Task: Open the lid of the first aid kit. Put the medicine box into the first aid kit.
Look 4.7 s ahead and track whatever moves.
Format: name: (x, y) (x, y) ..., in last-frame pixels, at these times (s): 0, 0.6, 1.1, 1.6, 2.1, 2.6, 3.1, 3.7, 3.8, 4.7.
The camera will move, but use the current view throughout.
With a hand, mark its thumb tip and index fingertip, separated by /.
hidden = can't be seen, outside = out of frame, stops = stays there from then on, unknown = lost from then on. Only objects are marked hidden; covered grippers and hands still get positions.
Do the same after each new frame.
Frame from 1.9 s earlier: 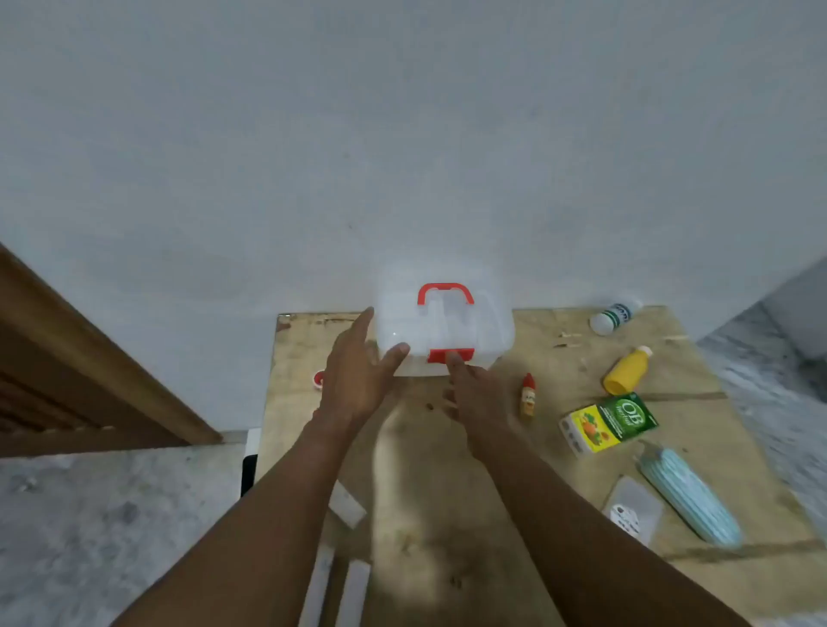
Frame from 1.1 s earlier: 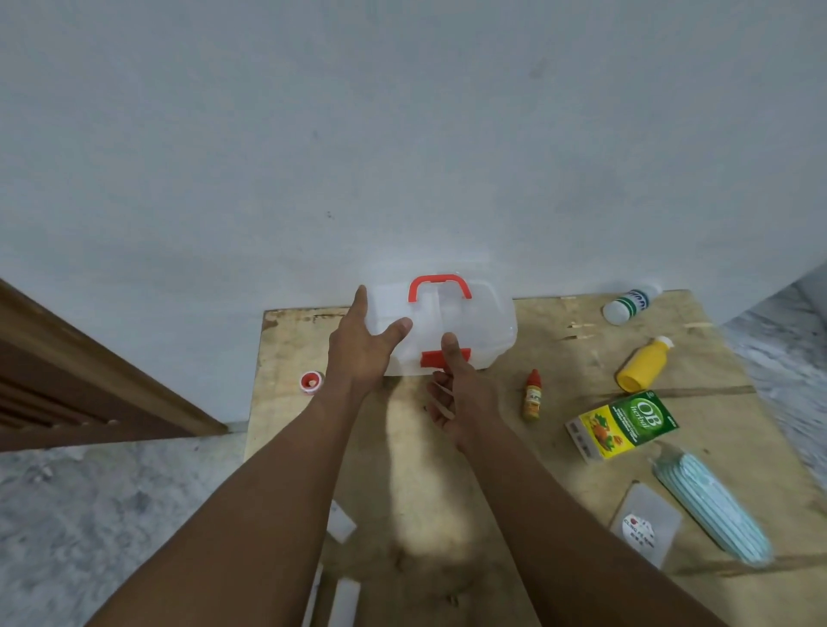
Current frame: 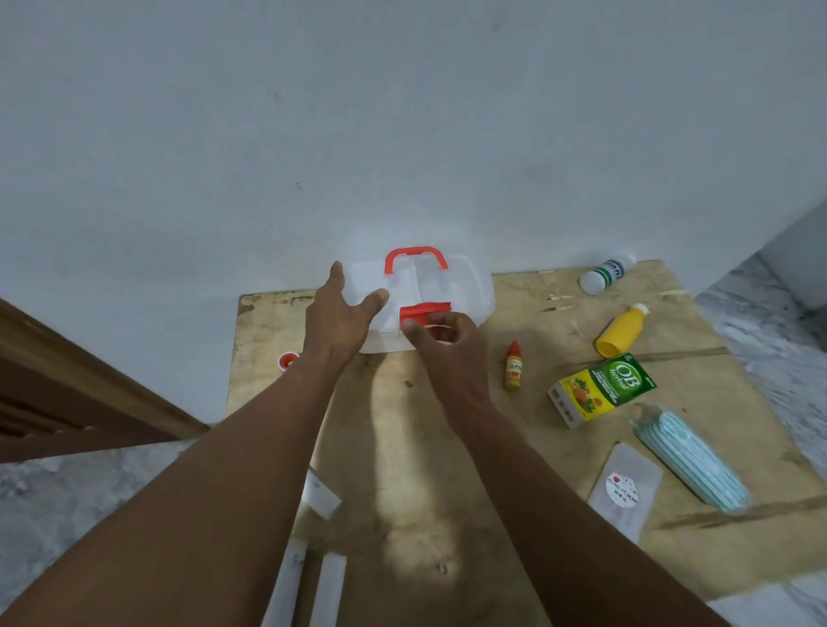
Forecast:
translucent first aid kit with red handle: (419, 300) (417, 301) (439, 327) (447, 330) (442, 314) stops
left hand: (380, 285)/(333, 260) (384, 290)/(340, 266) (414, 331)/(385, 294) (435, 375)/(390, 317) (426, 373)/(390, 317) (428, 375)/(397, 319) (432, 374)/(392, 322) (415, 373)/(363, 327) (414, 373)/(362, 326) (423, 376)/(366, 327)
right hand: (408, 317)/(423, 320) (438, 320)/(446, 304) (456, 350)/(469, 330) (480, 285)/(490, 274) (473, 182)/(470, 172) (466, 192)/(465, 182) (484, 224)/(490, 177) (601, 391)/(598, 354) (621, 417)/(618, 377) (635, 398)/(619, 350)

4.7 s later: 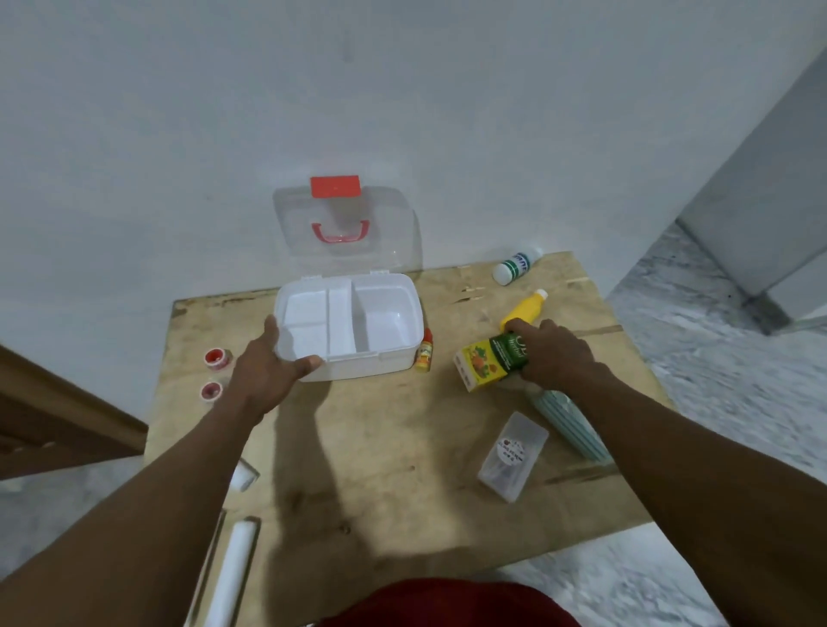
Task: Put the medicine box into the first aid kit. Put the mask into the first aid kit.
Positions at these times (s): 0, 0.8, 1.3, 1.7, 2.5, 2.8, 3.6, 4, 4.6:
green and yellow medicine box: (492, 359) (403, 299) (371, 305) (362, 311) (362, 319) stops
pack of light blue masks: (572, 424) (572, 424) (572, 424) (572, 424) (572, 424) (572, 424) (561, 405) (507, 334) (376, 325)
left hand: (323, 358)/(278, 319) (333, 362)/(296, 302) (335, 356)/(285, 297) stops
right hand: (521, 369)/(509, 329) (418, 313)/(428, 268) (387, 311)/(387, 275) (357, 330)/(367, 298) (415, 307)/(418, 293) (490, 381)/(497, 365) (571, 426)/(585, 404) (514, 360)/(534, 326) (410, 309)/(405, 293)

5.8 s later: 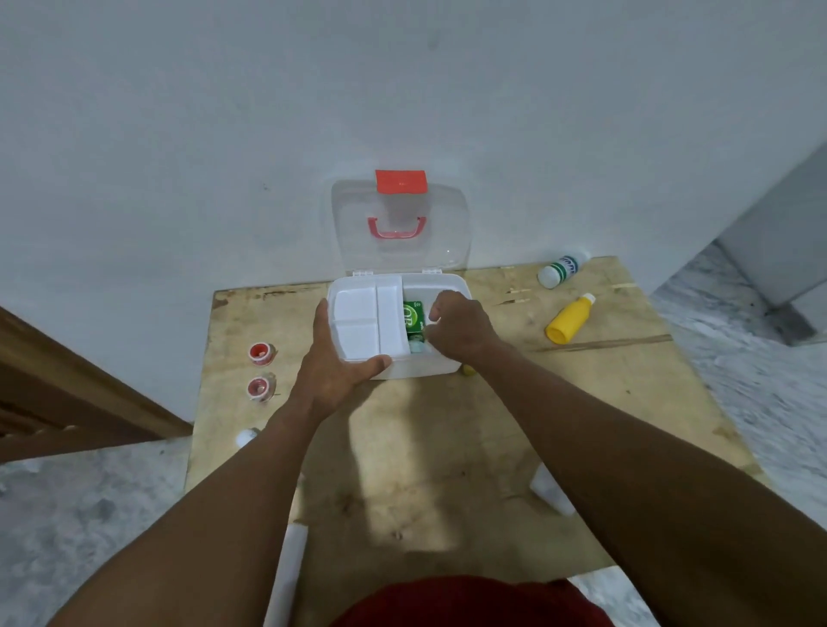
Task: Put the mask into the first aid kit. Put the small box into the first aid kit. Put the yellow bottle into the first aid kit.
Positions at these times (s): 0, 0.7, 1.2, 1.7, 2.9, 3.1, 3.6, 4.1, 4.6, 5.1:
small clear plastic box with round label: (552, 487) (567, 475) (562, 473) (528, 328) (433, 307) (423, 306) (415, 308) stops
left hand: (391, 359)/(344, 300) (389, 361)/(335, 302) (390, 361)/(336, 302) (389, 362)/(341, 302) (397, 358)/(350, 303) (395, 359)/(348, 304) (396, 355)/(345, 302) (395, 358)/(344, 303) (404, 355)/(351, 296) (406, 350)/(357, 294)
right hand: (433, 330)/(437, 317) (561, 461)/(595, 447) (528, 474)/(590, 442) (500, 358)/(553, 331) (439, 321)/(452, 295) (425, 320)/(439, 302) (412, 321)/(414, 299) (439, 312)/(439, 292) (550, 308)/(560, 307) (566, 300)/(595, 297)

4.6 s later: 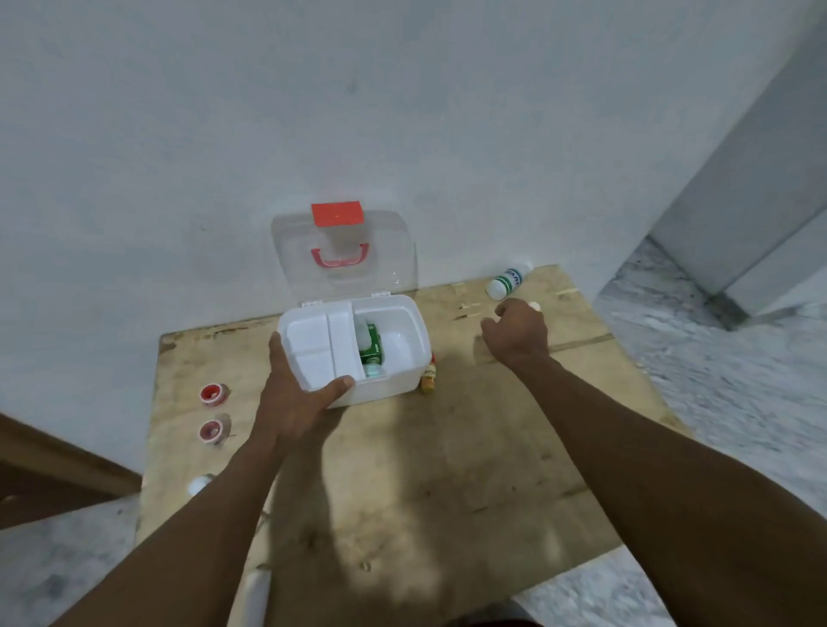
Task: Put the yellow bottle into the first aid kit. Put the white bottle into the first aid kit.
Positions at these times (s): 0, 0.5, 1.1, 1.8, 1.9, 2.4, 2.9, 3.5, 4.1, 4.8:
yellow bottle with white cap: (516, 330) (513, 334) (509, 328) (406, 317) (403, 319) (392, 322) stops
white bottle with green label: (508, 281) (508, 281) (508, 281) (508, 281) (508, 281) (508, 281) (508, 281) (508, 281) (501, 286) (491, 286)
left hand: (354, 380)/(298, 327) (356, 374)/(304, 325) (355, 376)/(304, 329) (347, 381)/(291, 326) (348, 380)/(295, 328) (352, 375)/(294, 328) (352, 375)/(298, 327) (353, 376)/(300, 323) (361, 371)/(321, 315) (356, 374)/(308, 321)
right hand: (491, 319)/(501, 316) (509, 309)/(535, 303) (498, 317)/(514, 298) (395, 327)/(410, 284) (391, 331)/(401, 288) (393, 319)/(399, 294) (396, 322)/(398, 295) (499, 279)/(513, 275) (506, 265)/(528, 268) (482, 275)/(504, 254)

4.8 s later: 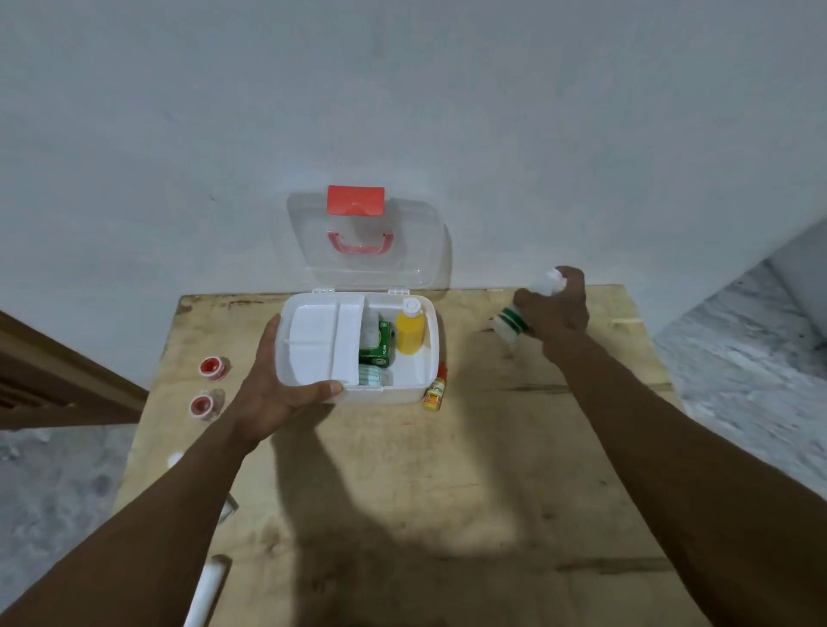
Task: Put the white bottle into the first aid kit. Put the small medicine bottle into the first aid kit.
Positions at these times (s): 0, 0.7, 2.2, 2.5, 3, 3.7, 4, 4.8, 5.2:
white bottle with green label: (529, 305) (412, 343) stops
small medicine bottle with red cap: (435, 388) (435, 388) (436, 396) (448, 387) (459, 345) (393, 349) (392, 357) stops
right hand: (519, 292)/(553, 270) (399, 365)/(417, 316) (424, 396)/(433, 364) (437, 388)/(453, 353) (442, 362)/(463, 320) (383, 355)/(389, 333) (388, 354)/(392, 350) stops

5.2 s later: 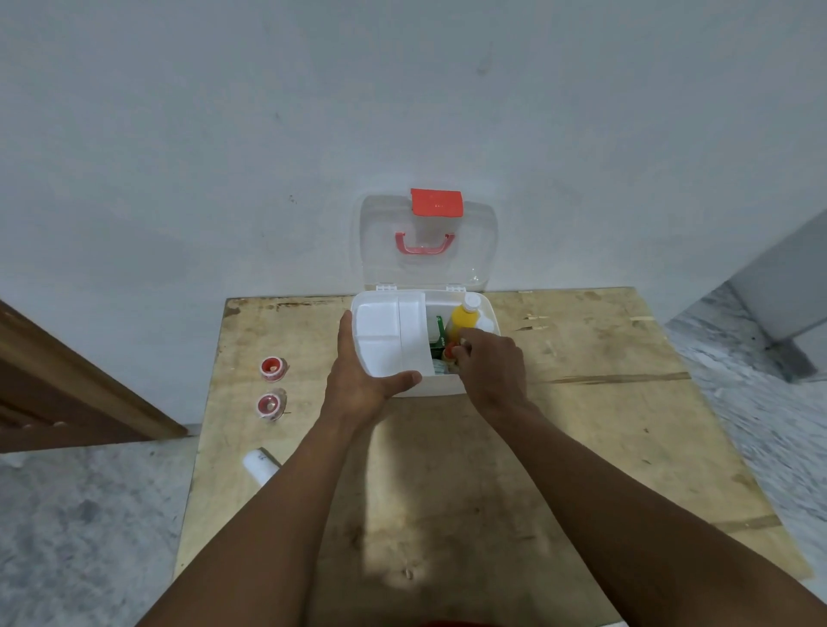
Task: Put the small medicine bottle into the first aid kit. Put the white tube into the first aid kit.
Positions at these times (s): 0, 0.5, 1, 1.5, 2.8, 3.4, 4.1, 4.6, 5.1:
pair of white tubes: (304, 587) (304, 587) (304, 587) (304, 587) (279, 596) (306, 547) (361, 323) (420, 306) (451, 340)
left hand: (418, 377)/(368, 311) (420, 377)/(371, 312) (422, 374)/(385, 310) (422, 375)/(380, 313) (306, 601)/(237, 592) (334, 554)/(287, 562) (387, 316)/(390, 316) (443, 307)/(439, 292) (463, 349)/(460, 333)
right hand: (455, 342)/(456, 344) (479, 389)/(508, 336) (466, 381)/(466, 300) (460, 384)/(473, 297) (471, 384)/(469, 315) (476, 390)/(469, 315) (469, 385)/(468, 299) (463, 379)/(470, 292) (465, 382)/(472, 291)

